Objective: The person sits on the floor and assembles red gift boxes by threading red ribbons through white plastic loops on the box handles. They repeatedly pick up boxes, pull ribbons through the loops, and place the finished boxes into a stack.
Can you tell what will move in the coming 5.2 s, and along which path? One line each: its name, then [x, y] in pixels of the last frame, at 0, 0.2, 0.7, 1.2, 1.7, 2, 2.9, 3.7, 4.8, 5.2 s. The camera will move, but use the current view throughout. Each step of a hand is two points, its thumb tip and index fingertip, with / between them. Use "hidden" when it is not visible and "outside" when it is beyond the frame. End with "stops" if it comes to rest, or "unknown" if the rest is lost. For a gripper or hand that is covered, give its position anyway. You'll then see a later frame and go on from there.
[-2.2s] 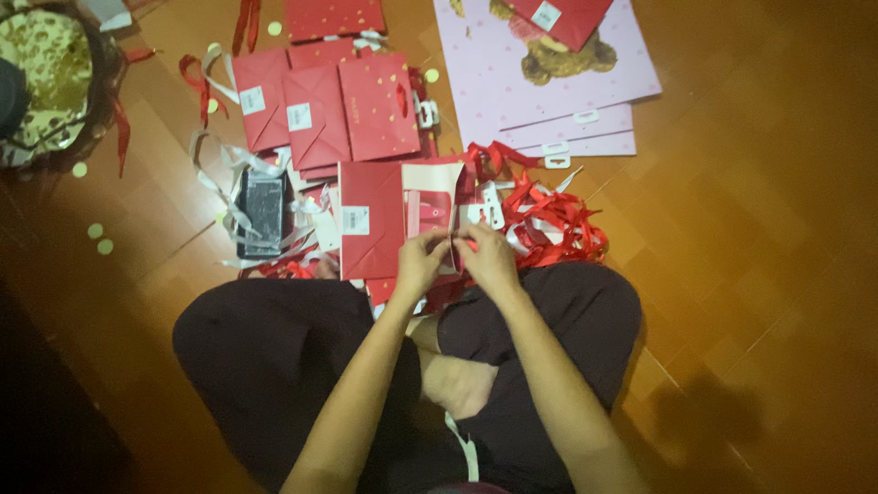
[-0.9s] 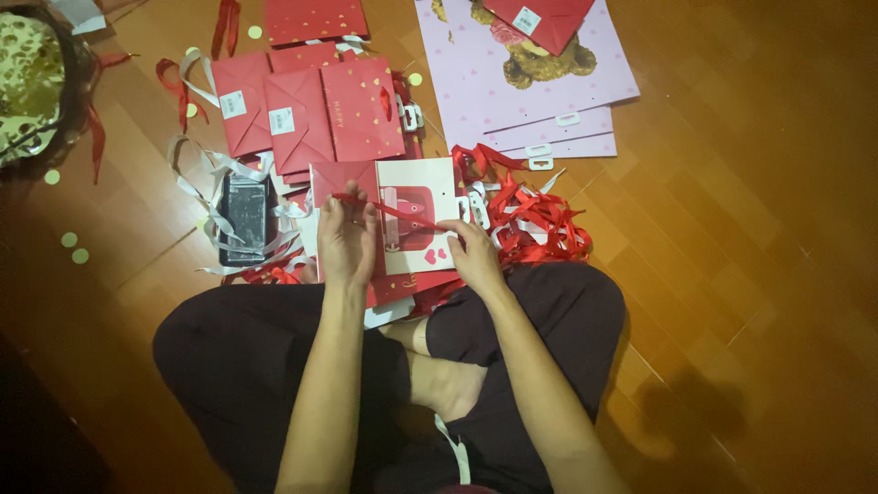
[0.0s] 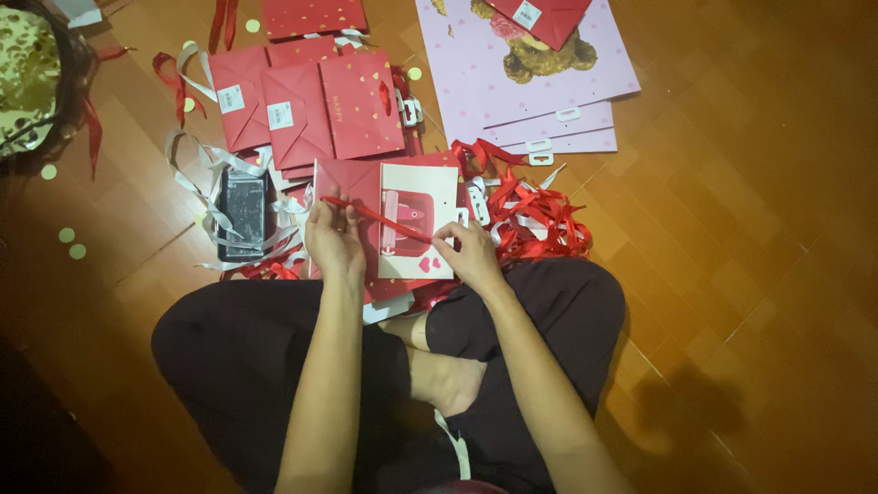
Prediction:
cream and red gift bag: [387, 220] [386, 225] [385, 228] [385, 226] [379, 234] [381, 235] [387, 234] [393, 225] [363, 218] [280, 106]
red ribbon: [384, 221] [390, 228] [425, 242] [432, 253] [428, 261] [428, 265] [439, 250] [447, 242] hidden hidden
left hand: [319, 206]/[328, 195] [328, 198]/[334, 193] [418, 201]/[423, 194] [435, 218]/[435, 212] [435, 225]/[424, 223] [438, 225]/[426, 222] [420, 218]/[428, 231] [445, 260]/[429, 241] [385, 246]/[377, 193] [295, 111]/[280, 55]
right hand: [436, 243]/[442, 241] [434, 243]/[442, 246] [431, 265]/[447, 212] [456, 229]/[458, 207] [454, 229]/[447, 221] [451, 233]/[447, 231] [507, 207]/[500, 207] [543, 208]/[538, 202] [432, 254]/[424, 243] [468, 221]/[461, 217]

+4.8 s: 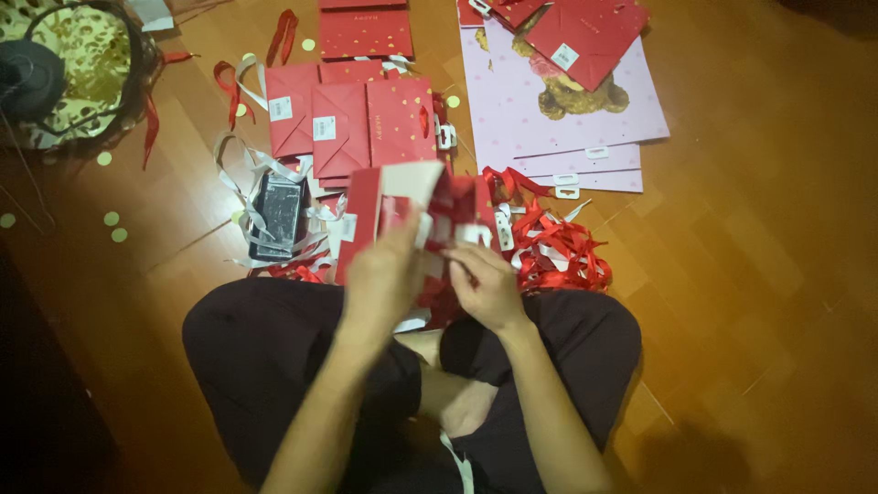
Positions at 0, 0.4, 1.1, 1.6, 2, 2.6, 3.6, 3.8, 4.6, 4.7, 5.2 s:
cream and red gift bag: [395, 226] [332, 116] [359, 127] stops
red gift bag with gold hearts: [458, 185] [458, 185] [428, 240] [425, 237] [425, 237] [425, 237] [429, 242] [423, 239] stops
red ribbon: hidden [509, 176] [501, 176] [484, 213] [453, 225] [475, 220] [580, 241] [551, 231] [486, 258] [488, 258] hidden
left hand: [419, 253]/[419, 202] [353, 120]/[348, 70] [480, 251]/[477, 242] [470, 220]/[483, 226] [438, 210]/[446, 208] [446, 211]/[450, 213] [503, 263]/[473, 243] [496, 265]/[468, 243] [472, 265]/[472, 249] [474, 263]/[475, 251] [527, 247]/[540, 222]
right hand: [460, 266]/[454, 255] [496, 239]/[489, 234] [497, 184]/[508, 169] [485, 230]/[481, 228] [475, 259]/[473, 261] [508, 232]/[505, 225] [601, 217]/[599, 215] [551, 220]/[553, 215] [483, 257]/[487, 253] [483, 256]/[486, 253] [491, 256]/[495, 247]

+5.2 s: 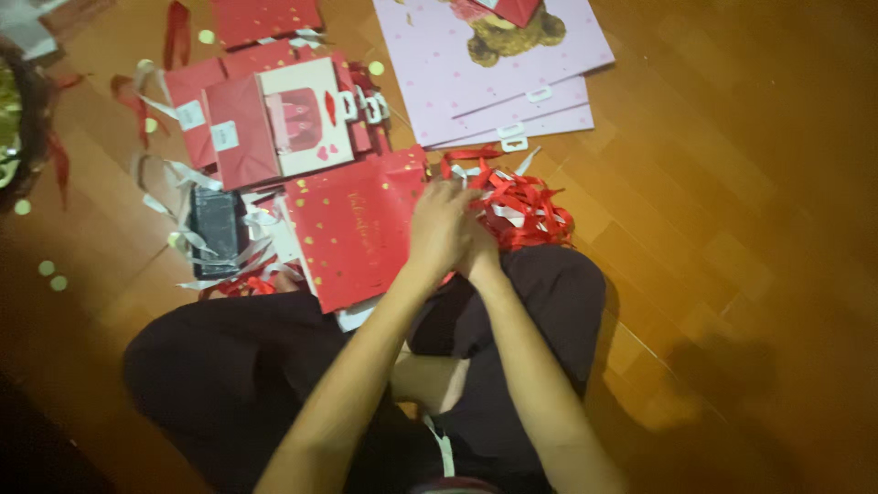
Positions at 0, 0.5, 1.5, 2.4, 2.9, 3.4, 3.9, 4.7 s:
red ribbon: hidden hidden [444, 238] [439, 243] [425, 253] [410, 250] [391, 237] [381, 237]
left hand: [464, 226]/[472, 198] [501, 210]/[500, 207] [410, 252]/[415, 236] [420, 243]/[414, 243] [408, 243]/[403, 242] [403, 242]/[403, 240] [352, 220]/[357, 219] [329, 208]/[338, 207]
right hand: [437, 239]/[440, 228] [436, 236]/[441, 220] [436, 243]/[440, 238] [436, 245]/[444, 242] [428, 245]/[425, 213] [415, 248]/[413, 235] [430, 255]/[419, 241] [403, 253]/[402, 241]

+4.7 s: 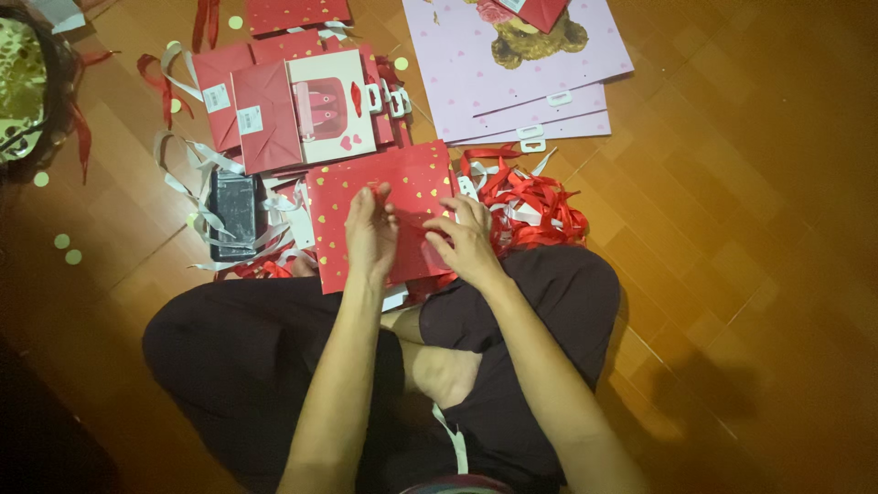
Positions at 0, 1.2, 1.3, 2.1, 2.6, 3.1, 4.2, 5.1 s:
red gift bag with gold hearts: [384, 217] [385, 221] [384, 220] [391, 225] [394, 224] [396, 222] [382, 226] [381, 303]
red ribbon: [409, 224] [429, 240] [428, 244] [432, 221] [443, 227] [454, 243] hidden hidden
left hand: [361, 194]/[368, 193] [432, 211]/[430, 207] [429, 211]/[427, 210] [424, 196]/[432, 200] [431, 212]/[441, 215] [446, 229]/[446, 229] [438, 242]/[428, 204] [369, 293]/[377, 270]
right hand: [430, 239]/[430, 228] [453, 223]/[449, 202] [448, 222]/[444, 204] [459, 216]/[457, 209] [503, 199]/[494, 193] [529, 185]/[520, 181] [456, 241]/[452, 247] [424, 323]/[424, 264]

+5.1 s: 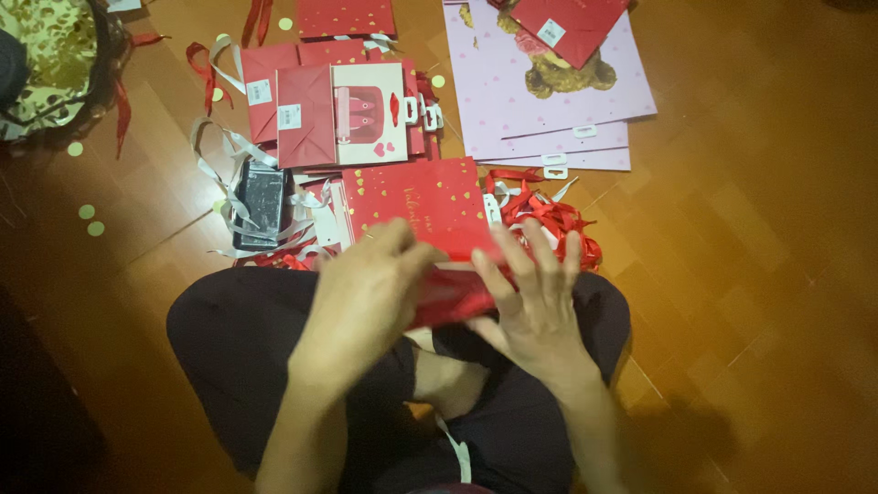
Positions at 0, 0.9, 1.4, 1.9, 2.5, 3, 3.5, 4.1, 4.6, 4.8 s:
red gift bag with gold hearts: [432, 288] [398, 218] [400, 215] stops
red ribbon: hidden hidden [514, 240] [507, 242] [464, 238] [468, 244] stops
left hand: [424, 277]/[434, 256] [467, 245]/[445, 229] [447, 241]/[446, 229] stops
right hand: [465, 313]/[479, 255] [464, 263]/[458, 241] [510, 237]/[509, 230] [502, 238]/[500, 232] [460, 231]/[464, 220] [461, 243]/[463, 235] [459, 248]/[461, 240] stops

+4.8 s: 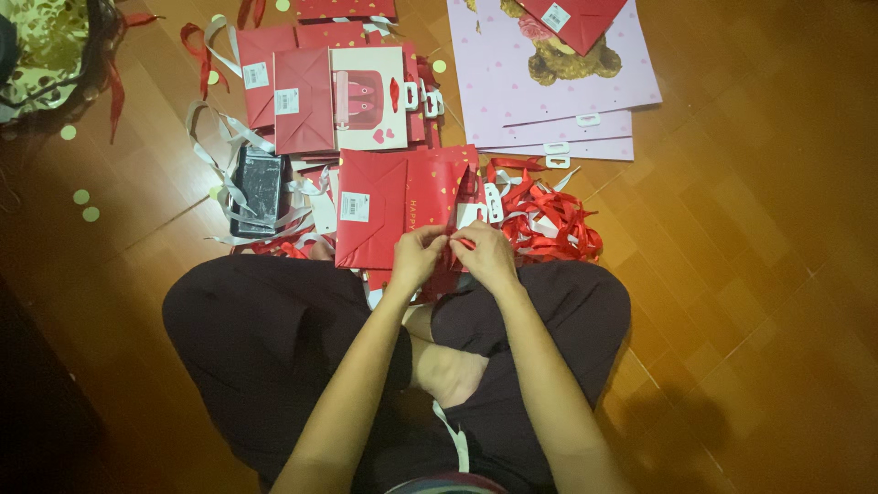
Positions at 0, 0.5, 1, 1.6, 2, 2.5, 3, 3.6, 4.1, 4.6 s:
red ribbon: [462, 244] [463, 244] [443, 220] [442, 211] [436, 214] [447, 248] [454, 233] [452, 233] [446, 231] [443, 228]
left hand: [442, 236]/[443, 230] [449, 238]/[448, 237] [420, 206]/[422, 207] [408, 157]/[413, 156] [407, 148]/[412, 144] [451, 197]/[452, 192] [454, 209]/[455, 206] [454, 203]/[453, 204] [449, 206]/[450, 210] [420, 186]/[447, 203]
right hand: [454, 242]/[456, 237] [463, 241]/[460, 234] [464, 230]/[468, 231] [468, 234]/[478, 201] [450, 244]/[458, 234] [479, 217]/[480, 207] [471, 221]/[476, 205] [468, 225]/[471, 201] [465, 214]/[464, 205] [487, 209]/[482, 207]

